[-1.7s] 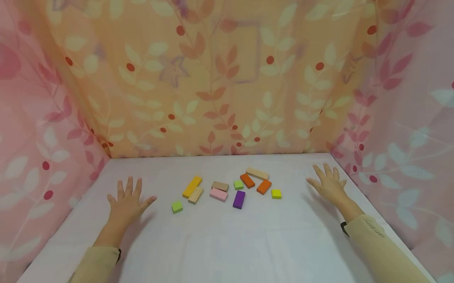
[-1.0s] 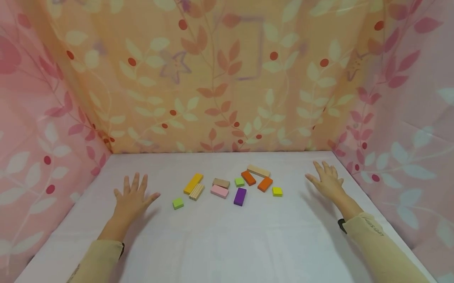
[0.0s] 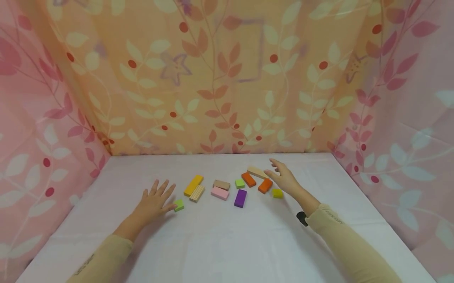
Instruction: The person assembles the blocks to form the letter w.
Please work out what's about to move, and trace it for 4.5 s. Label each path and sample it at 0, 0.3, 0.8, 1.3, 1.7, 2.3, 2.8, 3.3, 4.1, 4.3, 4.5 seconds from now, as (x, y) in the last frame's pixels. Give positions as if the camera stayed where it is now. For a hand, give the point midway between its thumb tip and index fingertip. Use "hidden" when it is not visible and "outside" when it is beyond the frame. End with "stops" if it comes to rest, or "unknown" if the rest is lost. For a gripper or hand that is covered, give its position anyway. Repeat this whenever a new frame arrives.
long yellow block: (194, 186) (194, 186) (194, 186) (194, 186) (194, 186) (193, 184) (192, 184) (184, 184) (201, 208) stops
left hand: (173, 197) (175, 198) (179, 194) (181, 188) (184, 187) (189, 187) (187, 191) (180, 191) (201, 216) (205, 215) (206, 214)
right hand: (267, 165) (249, 168) (224, 176) (204, 188) (197, 192) (193, 191) (202, 188) stops

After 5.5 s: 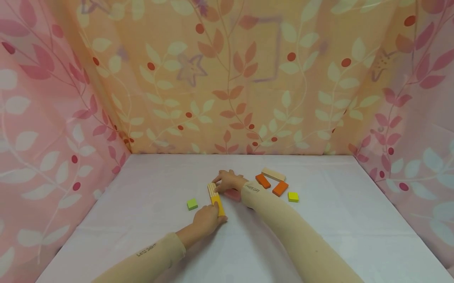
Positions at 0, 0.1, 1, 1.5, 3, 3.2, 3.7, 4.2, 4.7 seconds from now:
small green block: (192, 204) (192, 204) (192, 204) (192, 204) (232, 223) stops
left hand: (220, 214) (220, 213) (191, 216) (180, 216) (216, 198) stops
right hand: (212, 188) (212, 188) (197, 197) (192, 205) (231, 225) (230, 226) (229, 227) (231, 214) (237, 199)

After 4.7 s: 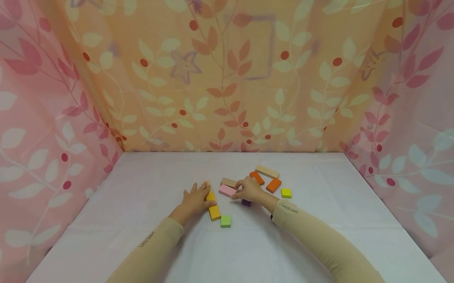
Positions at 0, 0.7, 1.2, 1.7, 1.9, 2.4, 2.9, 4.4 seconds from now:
pink block: (227, 191) (229, 190) (226, 189) (237, 195) (235, 203) (235, 206) stops
purple block: (246, 202) (246, 202) (246, 202) (246, 202) (246, 202) (246, 202) (246, 202) (265, 184)
right hand: (232, 196) (234, 192) (231, 187) (237, 191) (233, 198) (234, 205) (234, 206) (235, 186)

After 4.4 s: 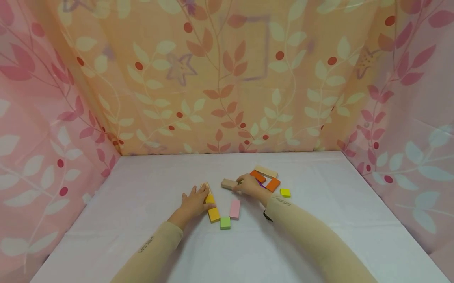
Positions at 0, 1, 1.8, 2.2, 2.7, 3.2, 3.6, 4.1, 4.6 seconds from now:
brown wooden block: (229, 185) (240, 181) (237, 190) (237, 192) stops
right hand: (233, 187) (241, 176) (235, 189) (235, 191) (234, 192) (236, 189) (250, 177) stops

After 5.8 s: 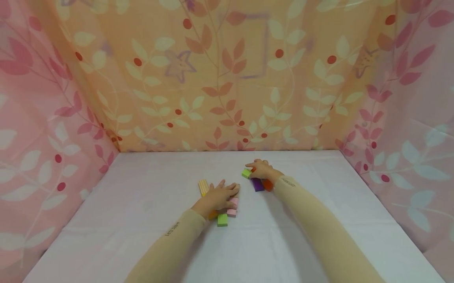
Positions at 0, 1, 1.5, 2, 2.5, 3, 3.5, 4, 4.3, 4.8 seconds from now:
small green block: (247, 173) (243, 181) stops
right hand: (247, 172) (244, 183) (244, 182) (254, 180) (255, 183) (256, 182) (255, 184) (251, 190) stops

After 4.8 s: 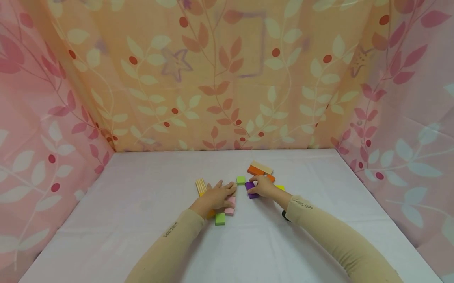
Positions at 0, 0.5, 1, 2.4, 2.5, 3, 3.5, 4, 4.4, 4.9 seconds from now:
orange block: (270, 178) (270, 178) (270, 178) (265, 184) (265, 188) (262, 206) (260, 208) (258, 206) stops
right hand: (248, 187) (255, 181) (268, 178) (264, 180) (264, 183) (261, 200) (260, 210) (258, 209) (257, 208) (261, 205)

